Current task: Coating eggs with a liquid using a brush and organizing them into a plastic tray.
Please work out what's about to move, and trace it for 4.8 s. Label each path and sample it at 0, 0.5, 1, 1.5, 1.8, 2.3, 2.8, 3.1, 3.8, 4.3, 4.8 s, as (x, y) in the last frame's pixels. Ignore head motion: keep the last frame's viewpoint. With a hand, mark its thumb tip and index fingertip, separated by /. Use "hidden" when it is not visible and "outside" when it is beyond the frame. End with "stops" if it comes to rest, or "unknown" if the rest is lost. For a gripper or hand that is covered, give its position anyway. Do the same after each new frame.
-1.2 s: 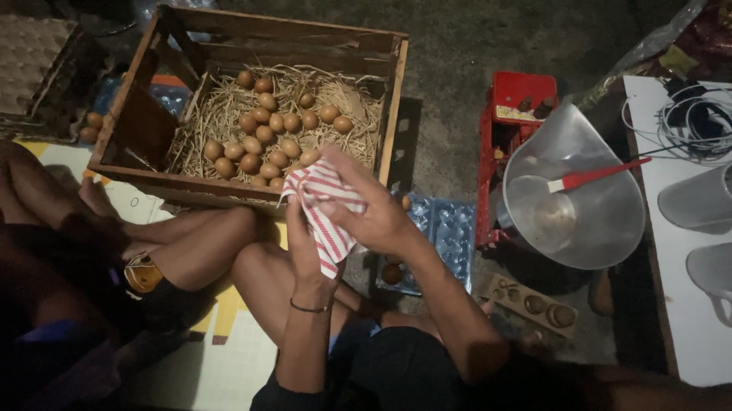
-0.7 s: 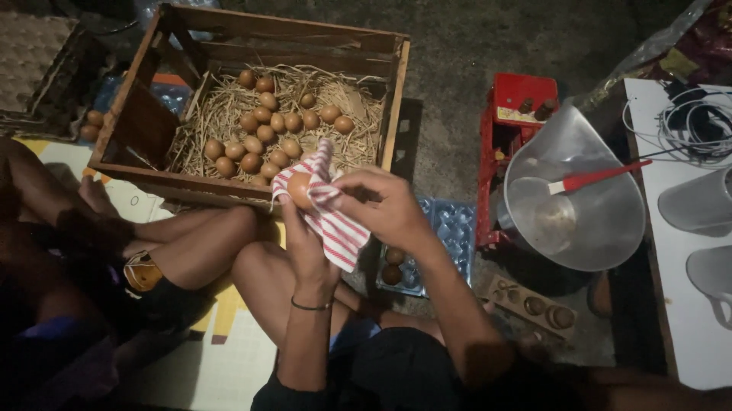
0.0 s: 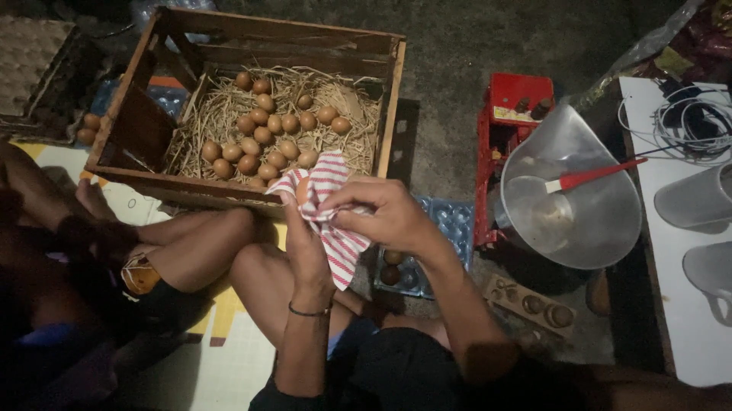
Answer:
red-and-white striped cloth: (333, 223) (339, 230) (355, 222) (343, 231) (355, 219) (354, 219) (343, 233) (347, 228) (354, 203) (342, 233) (347, 229)
brown egg: (304, 192) (318, 209) (336, 205) (323, 201) (332, 205) (326, 203) (327, 206) (328, 204) (328, 196) (327, 204) (332, 205)
left hand: (284, 188)/(310, 181) (298, 202)/(330, 207) (306, 207)/(330, 192) (299, 202)/(334, 190) (302, 202)/(335, 187) (301, 197)/(337, 181) (299, 206)/(329, 188) (303, 202)/(333, 183) (300, 197)/(328, 181) (304, 200)/(330, 180) (306, 204)/(336, 192)
right hand: (333, 223)/(324, 208) (323, 204)/(324, 185) (358, 167)/(358, 156) (349, 228)/(337, 219) (373, 177)/(369, 161) (390, 178)/(384, 161) (346, 198)/(329, 185) (348, 202)/(344, 190) (388, 158)/(382, 179) (344, 190)/(332, 201) (356, 181)/(346, 182)

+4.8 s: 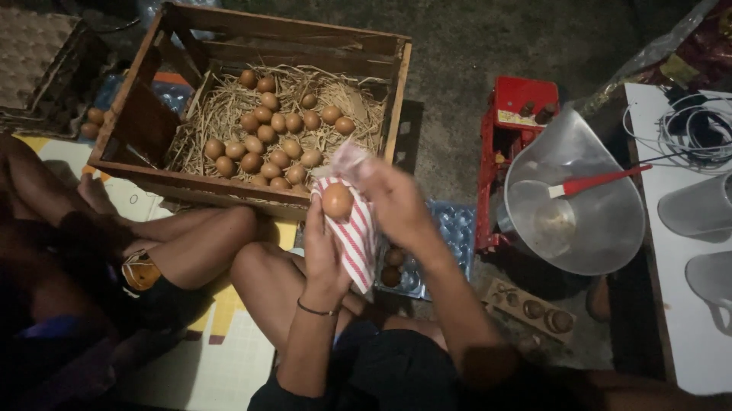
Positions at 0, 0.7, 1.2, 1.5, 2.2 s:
red-and-white striped cloth: (352, 225) (347, 228) (347, 222) (363, 199) (354, 226)
brown egg: (337, 201) (323, 199) (322, 200) (331, 200) (331, 205)
left hand: (312, 199)/(342, 188) (303, 197)/(335, 180) (299, 194)/(332, 176) (302, 194)/(329, 181) (304, 193)/(338, 183)
right hand: (364, 177)/(353, 178) (342, 213)/(340, 188) (347, 212)/(343, 197) (405, 145)/(400, 138) (369, 184)/(356, 186)

